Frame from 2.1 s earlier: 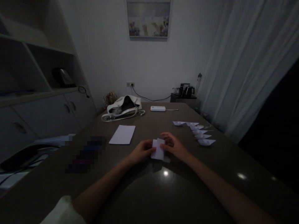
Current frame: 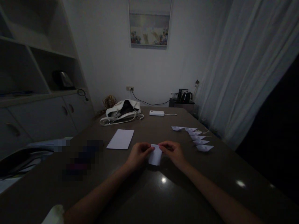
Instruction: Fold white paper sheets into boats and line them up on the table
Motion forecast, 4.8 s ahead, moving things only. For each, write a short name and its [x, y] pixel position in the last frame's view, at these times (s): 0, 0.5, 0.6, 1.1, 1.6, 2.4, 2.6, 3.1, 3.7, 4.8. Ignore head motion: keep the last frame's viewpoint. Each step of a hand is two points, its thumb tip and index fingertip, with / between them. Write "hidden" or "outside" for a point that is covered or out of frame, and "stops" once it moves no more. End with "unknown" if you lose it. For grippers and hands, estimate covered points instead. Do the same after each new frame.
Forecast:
folded white paper sheet: [156, 155] [156, 154] [156, 155] [158, 158] [156, 156] [153, 156] [152, 156] [151, 158] [155, 146] [154, 151]
left hand: [155, 148]/[153, 151] [154, 147]/[153, 151] [155, 147]/[153, 151] [156, 148]/[154, 151] [154, 146]/[151, 151] [153, 145]/[151, 149] [152, 145]/[150, 149] stops
right hand: [159, 147]/[158, 146] [160, 145]/[161, 149] [160, 145]/[161, 150] [160, 147]/[163, 152] [157, 149]/[162, 159] [154, 156]/[162, 167] [155, 155]/[162, 167] [154, 159]/[158, 168] [156, 153]/[157, 160] [157, 153]/[162, 163]

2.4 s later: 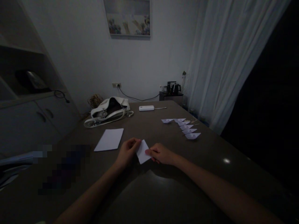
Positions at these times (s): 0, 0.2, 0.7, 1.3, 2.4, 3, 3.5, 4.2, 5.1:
folded white paper sheet: [143, 152] [142, 152] [142, 154] [145, 142] [143, 147] [145, 142] [151, 147] [149, 148] [147, 147]
left hand: [142, 141]/[141, 146] [142, 141]/[140, 146] [142, 140]/[139, 144] [140, 138]/[139, 148] [140, 139]/[140, 150] [140, 139]/[141, 147] [145, 144]/[145, 152] [147, 147]/[146, 138] [143, 143]/[146, 137]
right hand: [145, 152]/[153, 161] [145, 151]/[154, 161] [144, 155]/[150, 163] [146, 149]/[148, 155] [147, 148]/[152, 157] [151, 139]/[150, 146] [149, 143]/[151, 146] [148, 144]/[149, 143] [148, 145]/[149, 142]

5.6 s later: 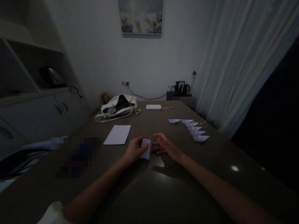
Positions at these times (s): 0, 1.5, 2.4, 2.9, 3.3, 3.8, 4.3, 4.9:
folded white paper sheet: [147, 149] [152, 157] [151, 155] [151, 153] [151, 155] [151, 163] [150, 151] [150, 151]
left hand: [149, 145]/[150, 140] [149, 153]/[152, 153] [147, 149]/[144, 150] [150, 142]/[147, 144] [151, 143]/[151, 147] [153, 148]/[150, 151] [149, 139]/[149, 142] [147, 141]/[147, 143]
right hand: [157, 139]/[154, 137] [158, 153]/[154, 153] [158, 154]/[153, 148] [156, 146]/[155, 149] [154, 145]/[154, 148] [151, 152]/[151, 153] [154, 145]/[154, 149] [157, 145]/[155, 143]

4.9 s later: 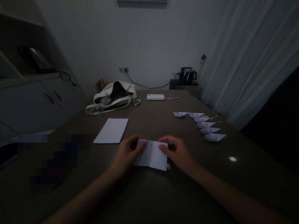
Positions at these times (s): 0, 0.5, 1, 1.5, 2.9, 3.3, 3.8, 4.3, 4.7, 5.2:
folded white paper sheet: [151, 154] [153, 160] [154, 161] [154, 162] stops
left hand: [147, 142]/[147, 142] [145, 150]/[144, 150] [149, 159]/[155, 158] [148, 161]/[154, 162] [150, 159]/[152, 157] [152, 159]/[155, 160] [153, 160]/[156, 162] [152, 160]/[155, 163] [152, 160]/[155, 164] [153, 163]/[155, 164]
right hand: [159, 146]/[157, 143] [161, 151]/[155, 149] stops

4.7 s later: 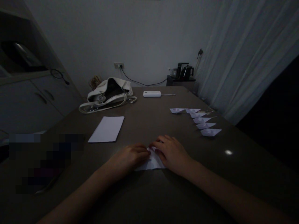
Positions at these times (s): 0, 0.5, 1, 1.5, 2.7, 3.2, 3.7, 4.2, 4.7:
left hand: [148, 157]/[151, 161] [148, 160]/[151, 162] [146, 161]/[152, 163] [146, 161]/[151, 164] [149, 149]/[148, 149] [137, 161]/[136, 160] [146, 146]/[144, 145] [142, 151]/[140, 152] [144, 150]/[143, 147]
right hand: [157, 150]/[151, 147] [157, 150]/[151, 147] [157, 150]/[151, 149] [153, 155]/[151, 149] [151, 157]/[152, 150] stops

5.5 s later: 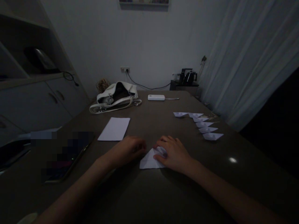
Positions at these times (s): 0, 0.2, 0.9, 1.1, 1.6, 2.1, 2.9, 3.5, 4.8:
folded white paper sheet: [153, 159] [153, 159] [153, 159] [154, 159] [159, 159] [159, 158] [163, 159] [159, 161] [158, 163]
left hand: [145, 152]/[145, 152] [150, 148]/[149, 148] [154, 145]/[151, 147] [154, 146]/[152, 146] [151, 159]/[153, 160] [150, 166]/[155, 162] [156, 166]/[162, 159] [156, 166]/[162, 162] [153, 161]/[157, 164]
right hand: [156, 157]/[155, 149] [155, 156]/[157, 147] [156, 157]/[158, 146] [156, 156]/[159, 145] [159, 153]/[165, 144] [162, 149]/[163, 145] [161, 149]/[162, 147] [163, 156]/[158, 157] [162, 161]/[157, 160]

